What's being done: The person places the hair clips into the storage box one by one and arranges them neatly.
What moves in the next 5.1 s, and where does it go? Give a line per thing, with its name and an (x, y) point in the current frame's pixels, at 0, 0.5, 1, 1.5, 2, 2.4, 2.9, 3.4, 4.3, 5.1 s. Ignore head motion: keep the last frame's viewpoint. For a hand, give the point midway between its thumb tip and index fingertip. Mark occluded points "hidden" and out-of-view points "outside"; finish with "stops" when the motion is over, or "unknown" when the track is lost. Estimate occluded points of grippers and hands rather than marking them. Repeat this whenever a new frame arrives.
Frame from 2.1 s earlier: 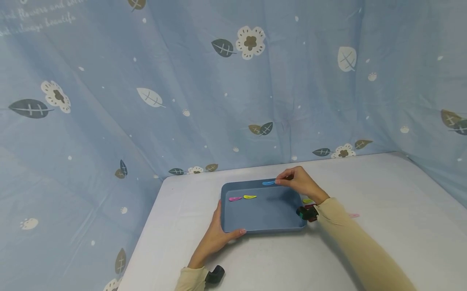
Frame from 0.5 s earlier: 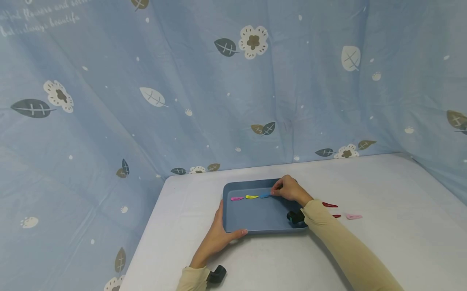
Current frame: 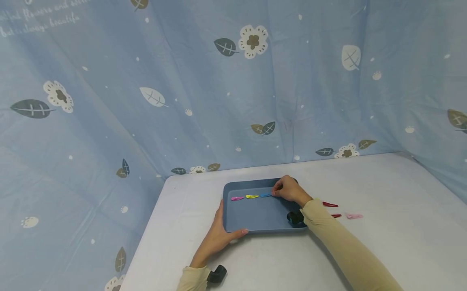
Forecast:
right hand: (272, 195) (272, 196) (272, 193) (280, 180) (303, 178) (317, 185) (322, 189) (320, 195) (319, 199) (319, 202)

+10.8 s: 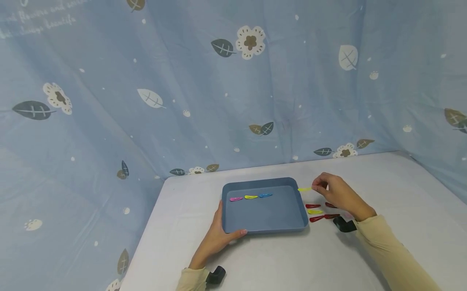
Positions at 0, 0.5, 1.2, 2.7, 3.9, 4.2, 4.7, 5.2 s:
yellow hair clip: (305, 189) (293, 186) (273, 184) (237, 195) (236, 205) stops
right hand: (313, 190) (301, 186) (280, 184) (242, 194) (240, 204) (241, 205) (240, 207) (240, 199)

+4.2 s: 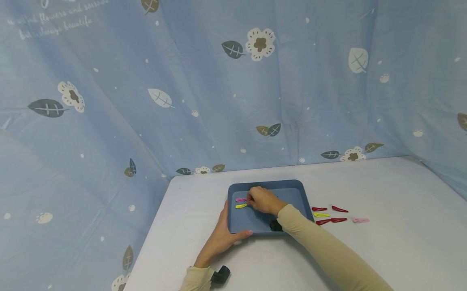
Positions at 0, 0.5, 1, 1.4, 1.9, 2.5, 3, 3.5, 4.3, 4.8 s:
right hand: (246, 206) (246, 208) (246, 200) (255, 193) (280, 185) (308, 181) (327, 186) (326, 196) (326, 209) (327, 211)

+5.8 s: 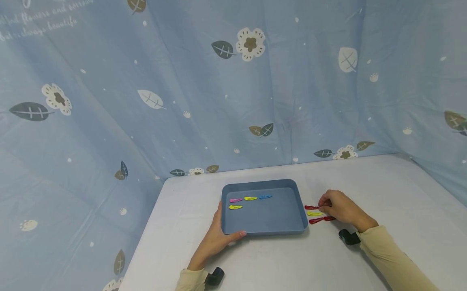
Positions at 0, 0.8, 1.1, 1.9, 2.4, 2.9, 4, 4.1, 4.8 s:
red hair clip: (312, 207) (311, 207) (311, 207) (311, 206) (311, 206) (312, 202) (294, 190) (291, 189) (267, 190)
right hand: (321, 211) (319, 211) (319, 211) (318, 211) (319, 208) (321, 204) (302, 192) (300, 191) (275, 191)

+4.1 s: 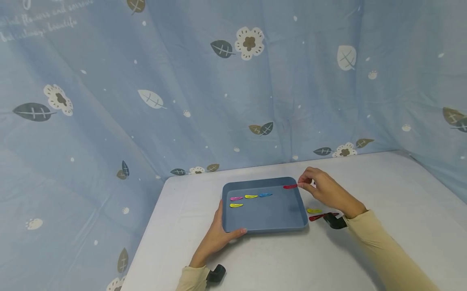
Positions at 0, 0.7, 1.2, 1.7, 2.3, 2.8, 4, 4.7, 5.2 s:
red hair clip: (290, 187) (267, 188) (255, 189) (251, 192) (250, 197) (250, 202) stops
right hand: (299, 189) (275, 189) (261, 191) (257, 193) (255, 197) (255, 200) (255, 203) (265, 189) (285, 182)

